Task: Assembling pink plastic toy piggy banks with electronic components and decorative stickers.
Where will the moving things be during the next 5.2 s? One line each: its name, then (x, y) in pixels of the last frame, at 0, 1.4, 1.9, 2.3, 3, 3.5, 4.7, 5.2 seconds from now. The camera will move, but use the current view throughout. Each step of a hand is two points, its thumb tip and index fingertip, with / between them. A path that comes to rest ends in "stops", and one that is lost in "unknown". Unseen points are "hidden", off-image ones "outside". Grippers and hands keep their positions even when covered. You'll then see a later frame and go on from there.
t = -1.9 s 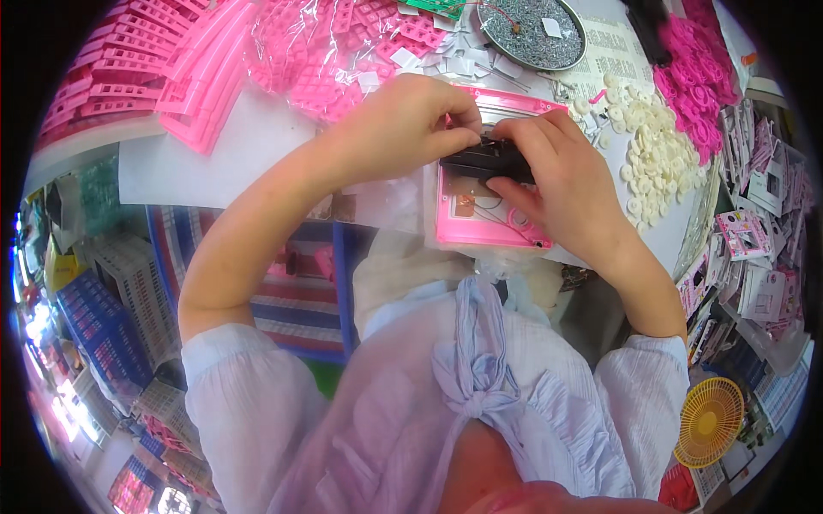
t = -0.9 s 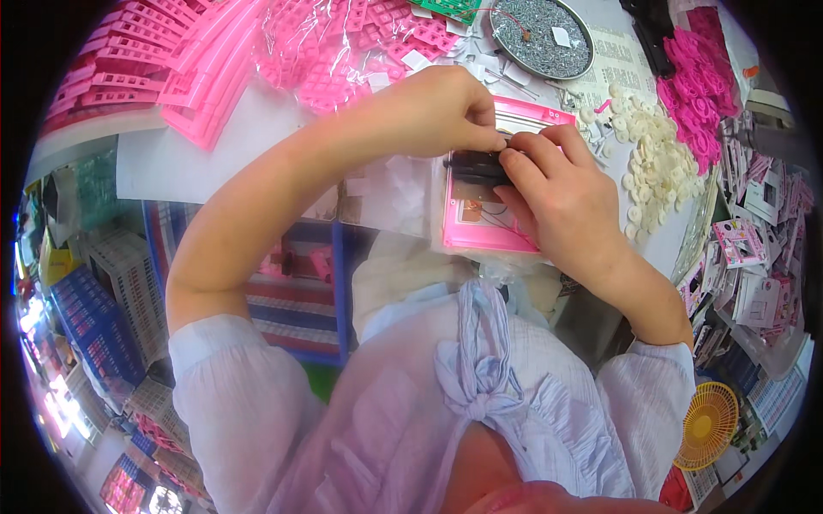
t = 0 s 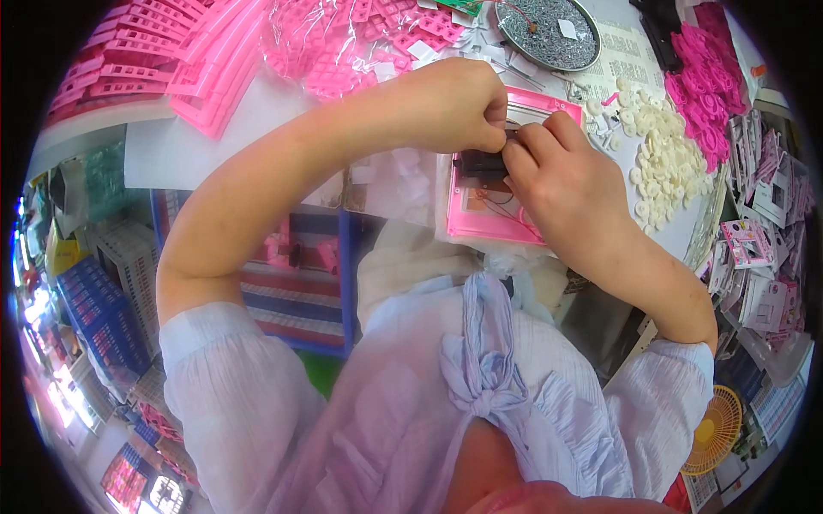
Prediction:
black plastic mechanism module: (489, 166) (498, 157) (497, 159) (504, 158) (504, 156) (507, 156) (494, 169) (502, 153)
left hand: (491, 139)/(479, 128) (476, 122)/(482, 109) (476, 123)/(484, 114) (476, 125)/(483, 114) (473, 122)/(479, 110) (478, 134)/(485, 123) (487, 145)/(476, 140) (541, 38)/(529, 35)
right hand: (518, 184)/(520, 160) (513, 135)/(525, 123) (508, 133)/(517, 125) (520, 123)/(521, 109) (530, 126)/(529, 108) (529, 127)/(538, 108) (526, 185)/(517, 151) unknown

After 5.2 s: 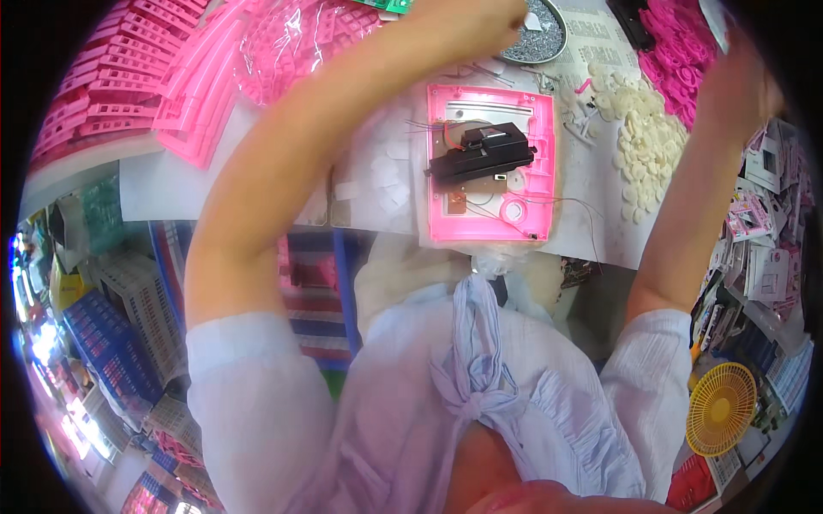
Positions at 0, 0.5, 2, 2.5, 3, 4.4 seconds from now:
black plastic mechanism module: (482, 154) (482, 154) (481, 160) (477, 161) (490, 151) (487, 107)
gray electric screwdriver: hidden hidden (681, 164) (669, 197) hidden hidden
left hand: (502, 36)/(492, 35) (513, 43)/(505, 39) (466, 184)/(458, 143) (469, 185)/(459, 152) (471, 177)/(453, 126) (511, 37)/(506, 34)

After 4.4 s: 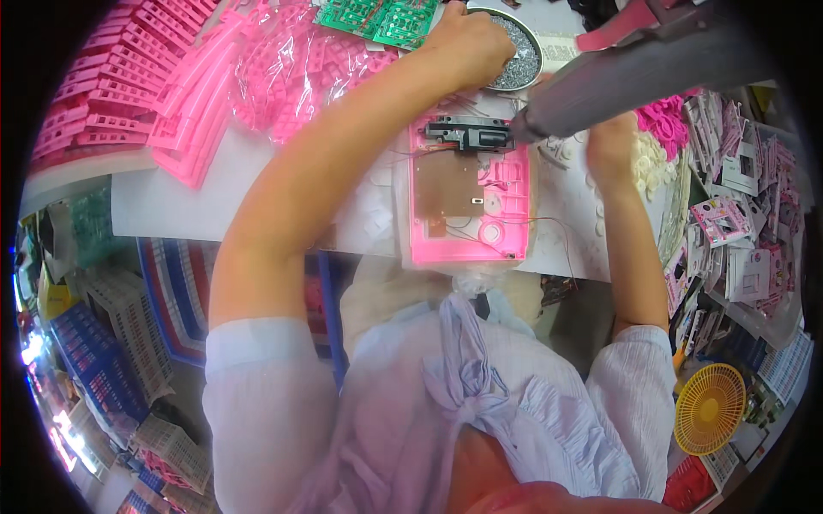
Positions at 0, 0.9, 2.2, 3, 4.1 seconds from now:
black plastic mechanism module: (468, 135) (468, 135) (214, 283) hidden hidden
pink front panel with fitted electronics: (469, 189) (469, 189) (253, 311) hidden hidden
gray electric screwdriver: (630, 77) (694, 154) hidden (724, 47) (724, 47)
magenta plastic knob: hidden hidden (631, 93) (495, 198) (512, 217)
left hand: (494, 63)/(489, 60) (490, 173)/(491, 166) (214, 303)/(208, 279) (466, 260)/(476, 213) (454, 281)/(439, 259)
right hand: (564, 109)/(537, 66) (644, 157)/(621, 95) (632, 85)/(646, 91) (503, 196)/(501, 183) (485, 205)/(504, 85)

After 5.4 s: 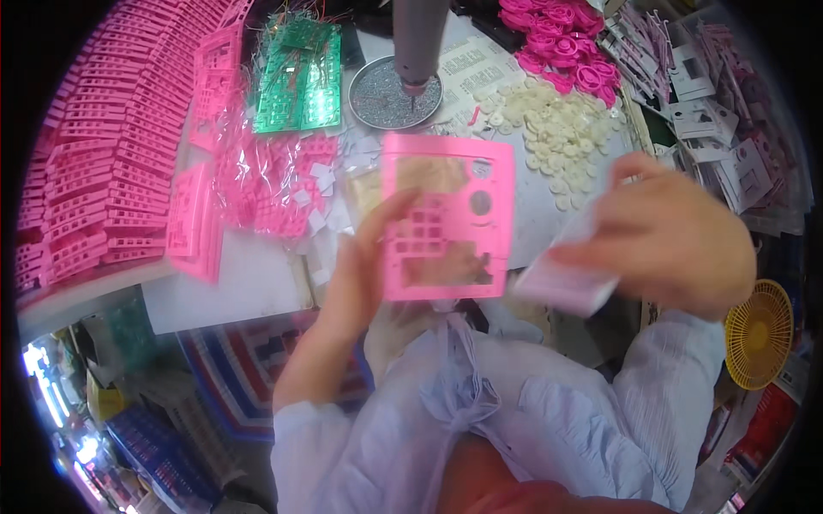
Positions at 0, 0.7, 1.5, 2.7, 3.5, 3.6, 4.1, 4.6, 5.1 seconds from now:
pink front panel with keypad holes: (446, 216) (392, 167) (387, 185) (373, 177) (408, 222) stops
cartoon-printed decorative sheet: (568, 267) (390, 209) (386, 214) (385, 192) hidden hidden hidden hidden hidden
left hand: (339, 232)/(410, 193) (348, 231)/(308, 197) (385, 234)/(321, 186) (291, 197)/(308, 198) (350, 241)/(368, 217) (372, 245)/(394, 221) (421, 263)/(429, 240) (423, 259)/(430, 238) (424, 244)/(428, 228)
right hand: (611, 264)/(577, 231) (435, 198)/(424, 150) (429, 243)/(410, 187) (462, 238)/(441, 184) (461, 209)/(435, 172) (457, 212)/(432, 176) (494, 116)/(486, 108) (504, 123)/(500, 118) (506, 119)/(502, 109)

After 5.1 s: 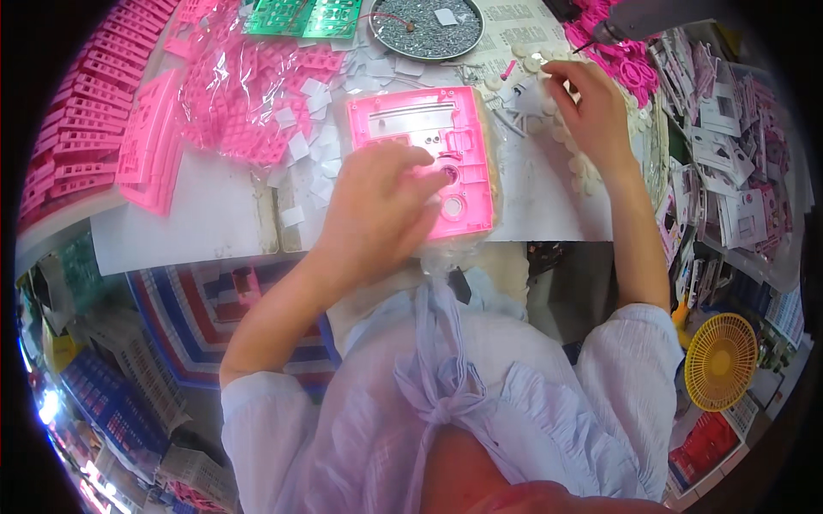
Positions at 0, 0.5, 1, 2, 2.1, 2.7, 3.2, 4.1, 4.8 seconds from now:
gray electric screwdriver: (646, 17) hidden hidden (568, 9) (556, 9) (654, 164) (625, 138) (657, 111) outside
small white plastic disc: (538, 64) (456, 146) (453, 157) (447, 176) stops
left hand: (430, 196)/(440, 179) (416, 152)/(420, 142) (418, 185)/(425, 169) (438, 27)/(432, 29) (437, 30)/(431, 33) (454, 194)/(457, 187) (441, 205)/(443, 181) (354, 102)/(358, 89) (317, 107)/(348, 106)
right hand: (547, 84)/(544, 73) (467, 143)/(468, 132) (457, 170)/(461, 162) unknown

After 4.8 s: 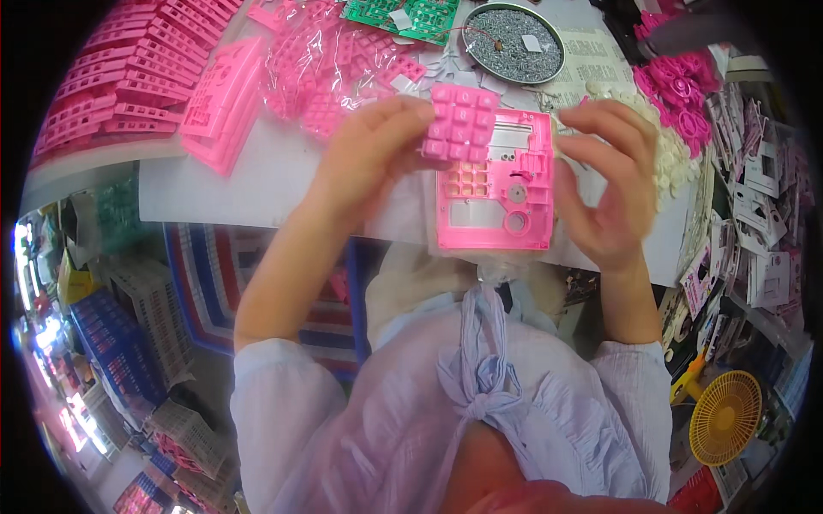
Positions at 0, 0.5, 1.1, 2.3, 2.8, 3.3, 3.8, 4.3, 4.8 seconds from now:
pink button keypad: (460, 123) (482, 192) hidden hidden (470, 173) stops
brown-backed circuit board with wires: hidden hidden hidden outside (393, 105) (349, 127) (367, 137) (423, 201) (479, 280)
left hand: (419, 103)/(444, 109) (399, 181)/(410, 178) (377, 135)/(376, 124) outside (323, 163)/(331, 136) (344, 141)/(376, 123) (343, 148)/(398, 130) (428, 219)/(446, 194) (457, 279)/(475, 264)
right hand: (558, 162)/(567, 134) (487, 199)/(486, 180) (465, 240)/(459, 161) (465, 248)/(451, 173) (436, 113)/(448, 89) (492, 129)/(503, 88) (449, 172)/(459, 157) (542, 245)/(541, 179) (547, 304)/(524, 208)

